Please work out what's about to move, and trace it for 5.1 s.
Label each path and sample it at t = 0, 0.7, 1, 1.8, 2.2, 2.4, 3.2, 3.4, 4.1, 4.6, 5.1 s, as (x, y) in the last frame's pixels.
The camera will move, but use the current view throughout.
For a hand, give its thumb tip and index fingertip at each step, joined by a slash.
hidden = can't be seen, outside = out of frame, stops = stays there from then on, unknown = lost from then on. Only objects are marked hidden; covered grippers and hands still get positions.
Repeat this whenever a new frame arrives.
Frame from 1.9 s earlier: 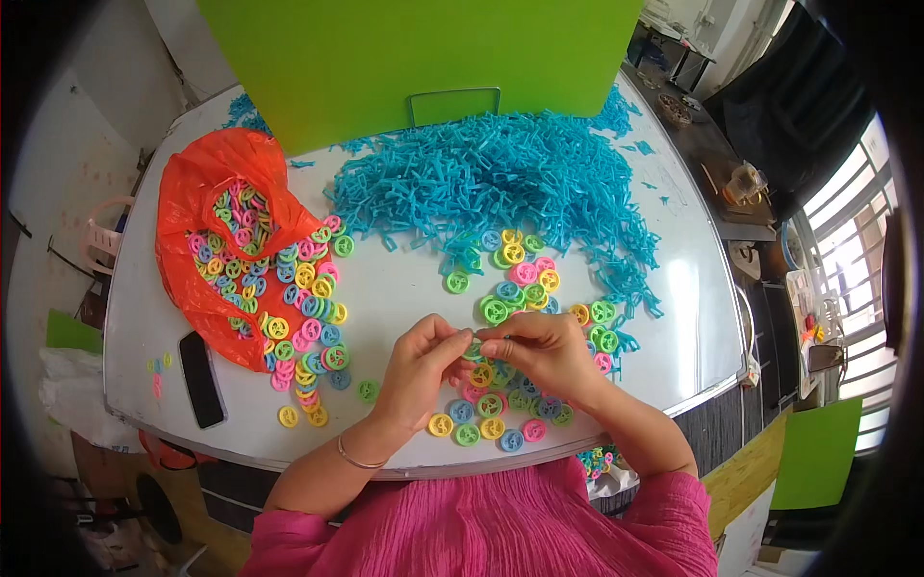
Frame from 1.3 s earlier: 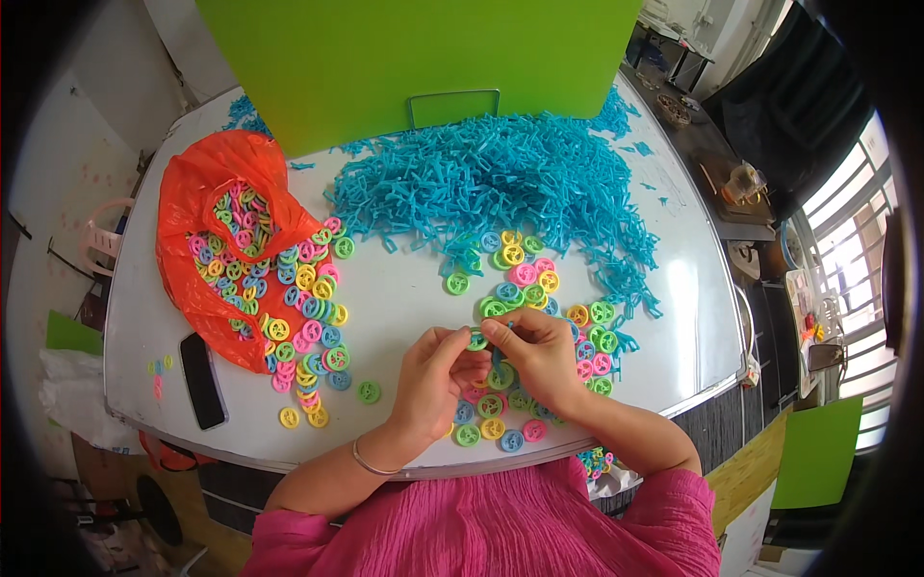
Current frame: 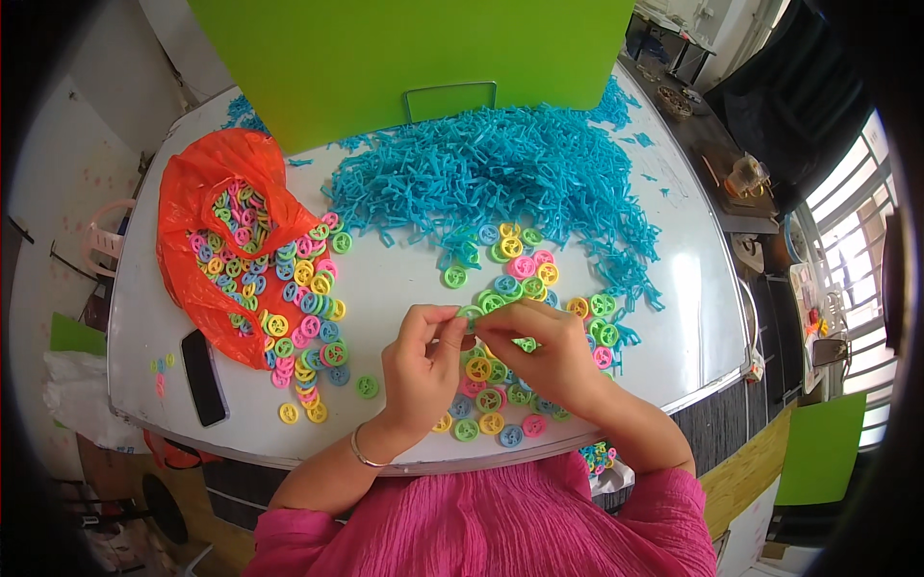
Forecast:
green plastic wheel: (471, 316) (474, 325) (485, 351) (500, 381) (489, 370) (489, 366) (523, 351) (623, 468) hidden hidden hidden
blue plastic toy frame: hidden hidden (482, 330) (497, 360) (504, 374) (509, 383) (533, 372) hidden hidden hidden hidden
yellow plastic wheel: (442, 423) (442, 423) (442, 423) (442, 423) (442, 423) (442, 423) (442, 423) (442, 423) (442, 423) (459, 387) (476, 353)
blue plastic toy frame: hidden hidden hidden hidden hidden hidden hidden hidden hidden (611, 278) (555, 295)
left hand: (461, 321)/(453, 320) (469, 332)/(460, 318) (471, 352)/(464, 344) (479, 385)/(485, 383) (482, 369)/(473, 360) (478, 366)/(476, 358) (464, 328)/(462, 307) (484, 411)/(499, 354) (501, 335)/(511, 294) (488, 416)/(513, 357) (468, 363)/(471, 339)
right hand: (486, 339)/(487, 321) (495, 341)/(503, 332) (508, 343)/(491, 323) (515, 370)/(516, 363) (508, 360)/(510, 357) (511, 367)/(502, 334) (552, 395)/(537, 353) (656, 481)/(629, 462) (635, 330)/(636, 306) (614, 311)/(617, 263) (555, 297)/(538, 291)

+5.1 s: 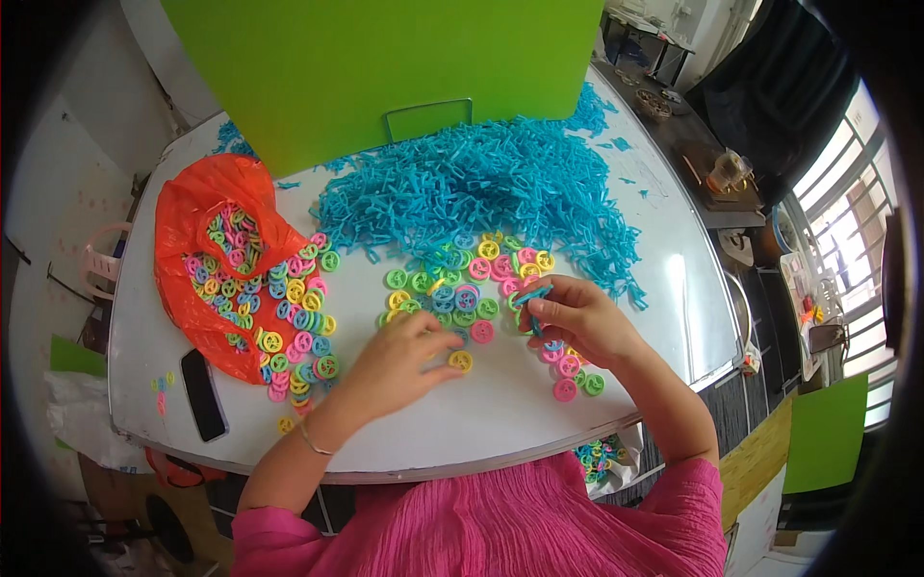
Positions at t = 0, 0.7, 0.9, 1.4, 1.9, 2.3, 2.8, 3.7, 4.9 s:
yellow plastic wheel: (461, 361) (467, 351) (462, 349) (467, 360) (471, 358) (468, 347) (482, 359) (468, 369) (587, 455)
blue plastic toy frame: (534, 301) (501, 357) (493, 355) (491, 359) (502, 360) (496, 368) (518, 356) (489, 351) (609, 447)
yellow plastic wheel: hidden (397, 320) (397, 320) (397, 320) (397, 320) (397, 320) (420, 330) (466, 348) hidden
left hand: (454, 372)/(456, 348) (458, 337)/(469, 354) (453, 336)/(461, 348) (459, 346)/(456, 359) (460, 345)/(459, 358) (478, 355)/(469, 338) (430, 327)/(437, 328) (456, 349)/(463, 335) (407, 330)/(397, 308)
right hand: (534, 304)/(518, 299) (493, 349)/(486, 348) (487, 351)/(482, 347) (483, 349)/(482, 351) (488, 353)/(491, 356) (493, 339)/(478, 334) (505, 375)/(491, 348) (482, 363)/(474, 344) (614, 455)/(588, 436)

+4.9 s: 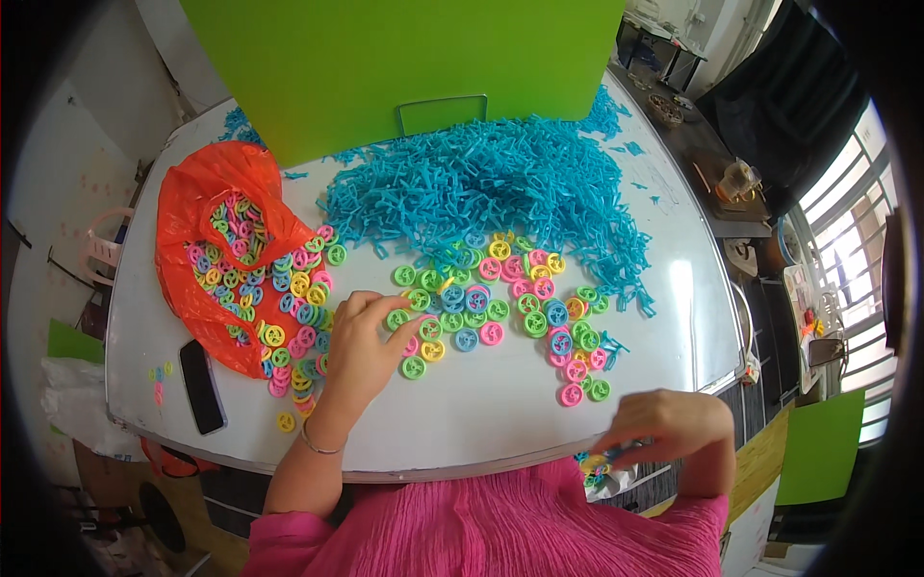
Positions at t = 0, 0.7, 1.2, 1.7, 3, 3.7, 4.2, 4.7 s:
yellow plastic wheel: (432, 349) (442, 329) (462, 340) (460, 332) (462, 341) (459, 355) (465, 353) (468, 352)
blue plastic toy frame: hidden hidden (539, 301) (501, 360) (482, 345) (477, 355) (486, 363) (493, 360)
left hand: (414, 327)/(404, 305) (438, 329)/(440, 319) (451, 334)/(465, 340) (449, 330)/(459, 327) (447, 332)/(464, 343) (442, 335)/(461, 359) (446, 341)/(466, 371) (450, 339)/(467, 367)
right hand: (618, 462)/(594, 441) (610, 298)/(600, 281) (527, 266)/(510, 266) (487, 335)/(478, 324) (480, 354)/(473, 327) (474, 363)/(461, 339) (480, 345)/(465, 335) (482, 346)/(469, 334)

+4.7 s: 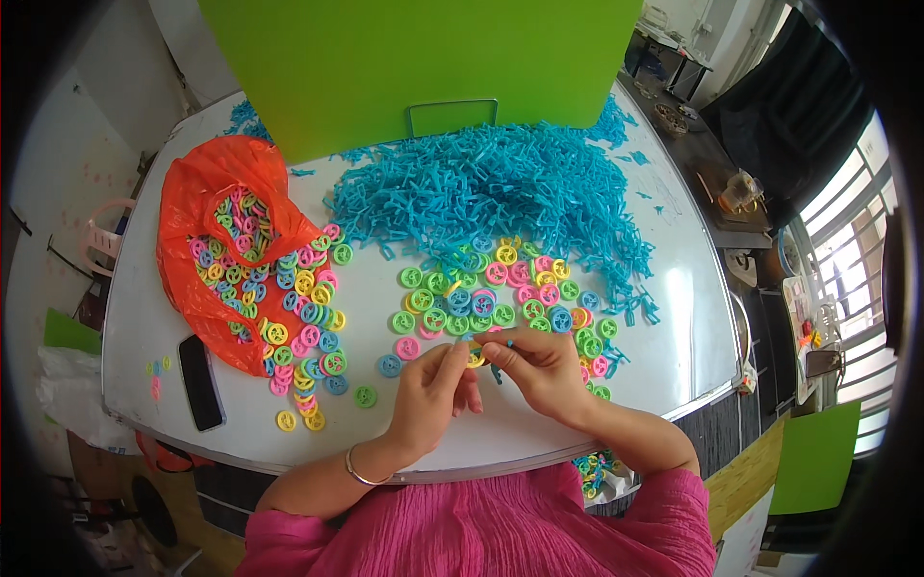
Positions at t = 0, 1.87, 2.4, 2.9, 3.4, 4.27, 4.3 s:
yellow plastic wheel: (475, 356) (489, 368) (472, 388) (493, 378) (487, 379) hidden hidden
blue plastic toy frame: (500, 365) (495, 332) (488, 354) (507, 342) (501, 345) (490, 359) (489, 360)
left hand: (458, 343)/(473, 372) (461, 332)/(469, 323) (455, 339)/(449, 322) (473, 352)/(473, 351) (461, 347)/(463, 363) stops
right hand: (489, 351)/(476, 339) (494, 343)/(490, 340) (474, 367)/(477, 368) (490, 353)/(488, 342) (490, 353)/(477, 344) (481, 371)/(479, 339) (481, 372)/(478, 339)

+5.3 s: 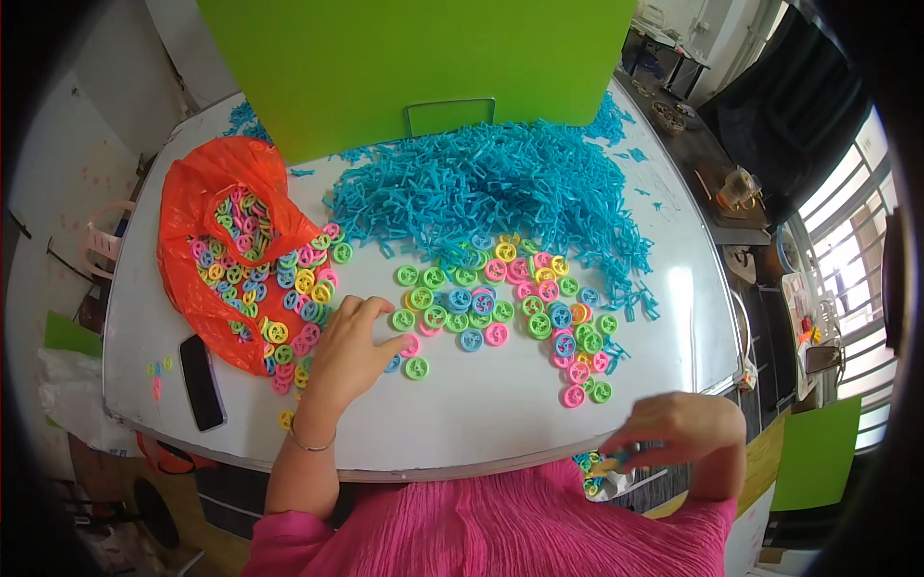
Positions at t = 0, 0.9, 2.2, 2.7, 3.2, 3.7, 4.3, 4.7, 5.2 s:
green plastic wheel: (403, 320) (447, 329) (461, 332) (472, 339) (468, 342) (473, 351) (462, 343) (454, 340) (454, 339)
blue plastic toy frame: hidden hidden (491, 325) (486, 357) (484, 372) (493, 372) (490, 350) (477, 317) (483, 322)
left hand: (400, 341)/(387, 312) (452, 336)/(456, 322) (449, 334)/(461, 328) (467, 343)/(482, 340) (464, 341)/(474, 345) (477, 358)/(476, 351) (469, 358)/(461, 340) (457, 344)/(448, 332) (457, 344)/(447, 332)
right hand: (633, 468)/(608, 444) (612, 246)/(603, 233) (509, 292)/(485, 299) (502, 341)/(486, 333) (492, 342)/(488, 334) (488, 337)/(485, 329) (504, 319)/(496, 308) (515, 340)/(499, 319) (482, 351)/(479, 309)

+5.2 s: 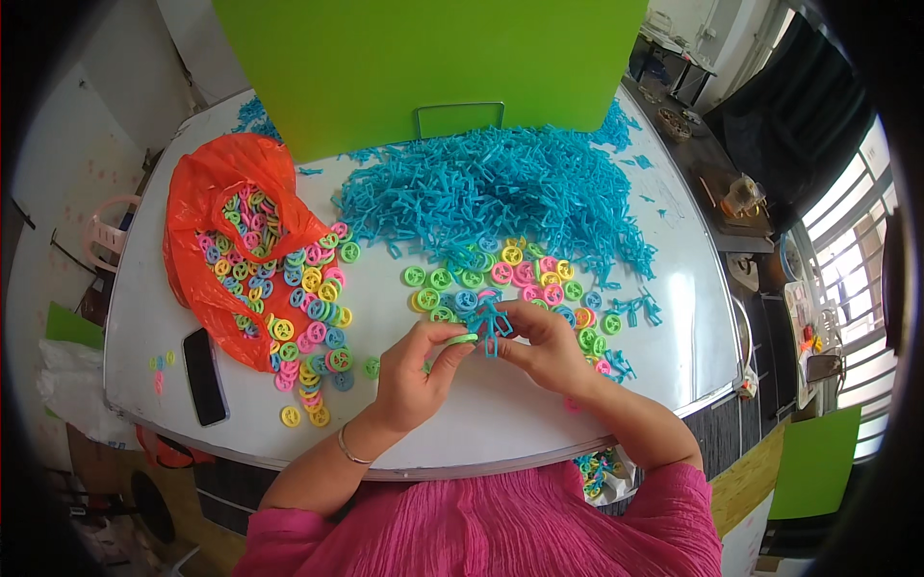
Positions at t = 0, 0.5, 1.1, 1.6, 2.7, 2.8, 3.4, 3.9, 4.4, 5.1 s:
green plastic wheel: (462, 339) (449, 319) (469, 342) (459, 330) (462, 347) (463, 347) hidden hidden (452, 356) (476, 346)
blue plastic toy frame: (489, 323) (497, 313) (489, 338) (498, 354) (480, 361) (480, 361) (491, 341) (505, 342) (500, 360) (493, 371)
left hand: (465, 344)/(454, 332) (454, 331)/(443, 321) (468, 353)/(470, 336) (445, 322)/(460, 334) (453, 338)/(457, 372) (453, 340)/(458, 373) (473, 341)/(477, 369) (464, 358)/(466, 329) (449, 364)/(446, 338) (464, 352)/(467, 331)
right hand: (488, 351)/(486, 310) (511, 334)/(506, 299) (511, 328)/(518, 284) (497, 360)/(483, 331) (481, 363)/(480, 354) (481, 361)/(480, 352) (494, 323)/(493, 320) (508, 322)/(500, 314) (497, 347)/(489, 338) (499, 338)/(483, 336)

